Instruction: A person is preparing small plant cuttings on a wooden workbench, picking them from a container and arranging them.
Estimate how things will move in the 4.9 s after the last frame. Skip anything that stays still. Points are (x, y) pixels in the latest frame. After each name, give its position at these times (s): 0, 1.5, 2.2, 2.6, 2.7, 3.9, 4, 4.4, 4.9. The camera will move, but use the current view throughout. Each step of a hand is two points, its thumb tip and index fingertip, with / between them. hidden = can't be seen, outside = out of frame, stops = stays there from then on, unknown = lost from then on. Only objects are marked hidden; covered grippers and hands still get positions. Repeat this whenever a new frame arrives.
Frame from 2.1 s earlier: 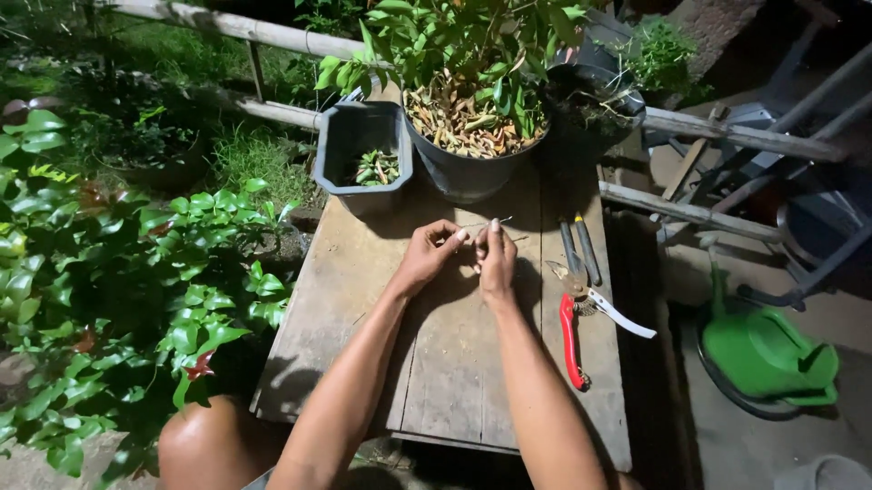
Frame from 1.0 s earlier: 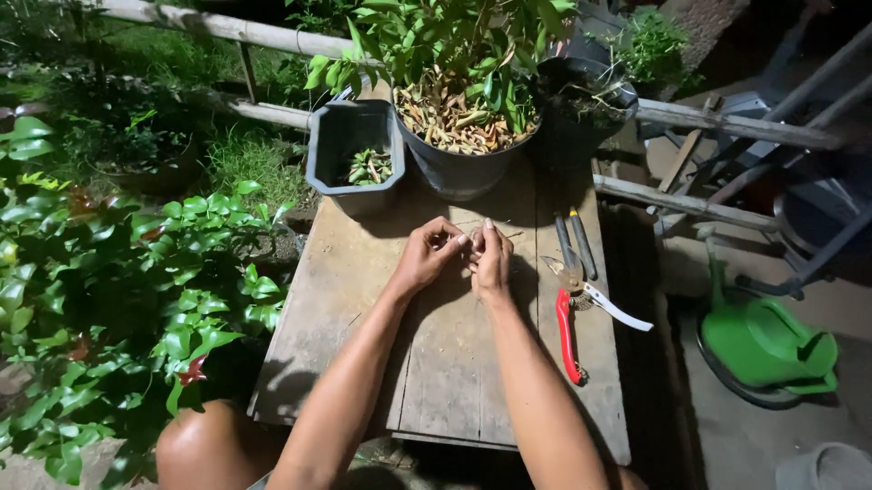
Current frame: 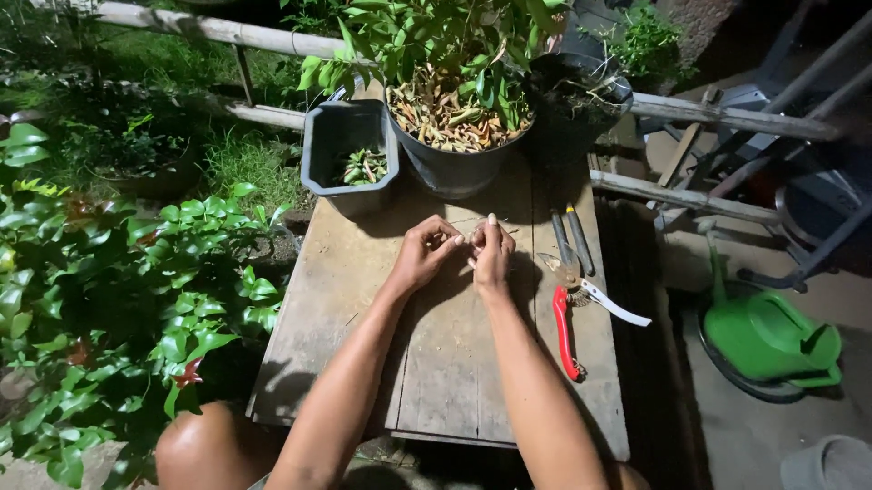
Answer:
left hand: (463, 239)/(461, 239) (460, 236)/(462, 228) (455, 236)/(457, 230) (459, 232)/(458, 229) (460, 231)/(460, 228) (458, 224)/(456, 225) (460, 227)/(457, 224) (451, 221)/(447, 218) (458, 227)/(458, 224)
right hand: (492, 214)/(476, 239) (487, 211)/(474, 234) (466, 221)/(457, 239) (473, 221)/(465, 244) (475, 220)/(466, 242) (479, 217)/(471, 226) (482, 214)/(473, 224) (460, 222)/(464, 223) (471, 219)/(469, 221)

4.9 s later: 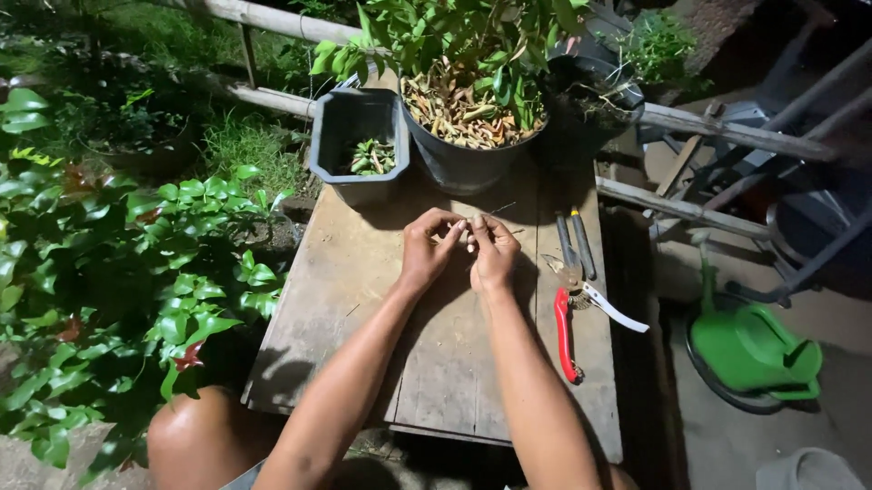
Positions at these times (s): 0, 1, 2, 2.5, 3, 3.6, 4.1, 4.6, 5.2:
right hand: (477, 217)/(474, 219) (468, 219)/(473, 218) (472, 221)/(476, 220) (469, 223)/(472, 217) (473, 220)/(467, 217) (472, 223)/(480, 223) (459, 229)/(468, 224) (476, 220)/(479, 221) (484, 214)/(466, 230)

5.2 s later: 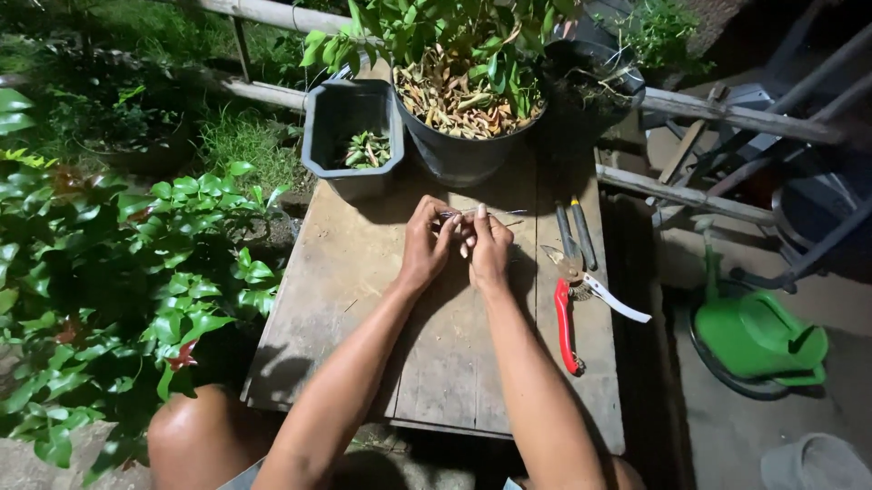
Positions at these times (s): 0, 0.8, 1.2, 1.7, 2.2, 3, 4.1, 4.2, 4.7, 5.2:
right hand: (479, 205)/(462, 221) (485, 206)/(465, 222) (494, 210)/(470, 225) (490, 212)/(470, 237) (493, 211)/(473, 234) (479, 208)/(469, 217) (480, 207)/(470, 234) (480, 206)/(470, 235) (490, 206)/(472, 219) (473, 208)/(458, 221)

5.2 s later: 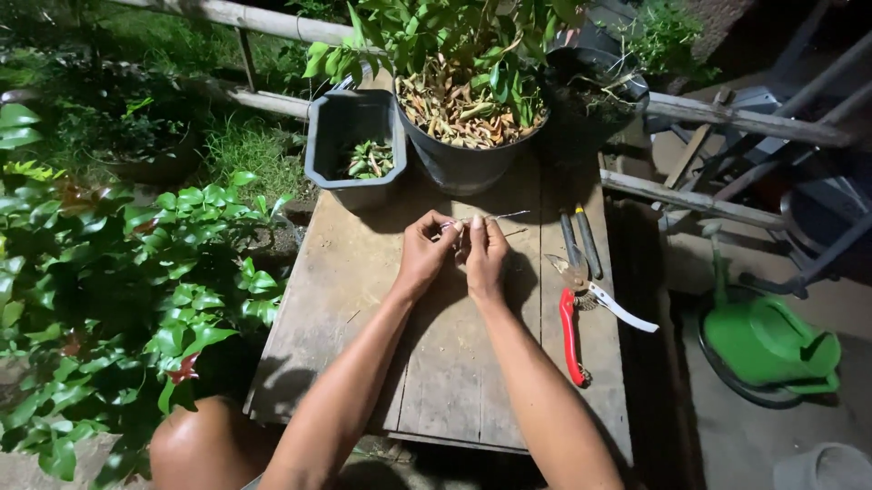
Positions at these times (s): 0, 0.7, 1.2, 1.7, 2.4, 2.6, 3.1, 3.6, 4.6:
right hand: (476, 217)/(461, 230) (482, 213)/(467, 226) (499, 212)/(477, 227) (501, 210)/(485, 222) (501, 210)/(485, 221) (502, 210)/(486, 220) (476, 218)/(467, 228) stops

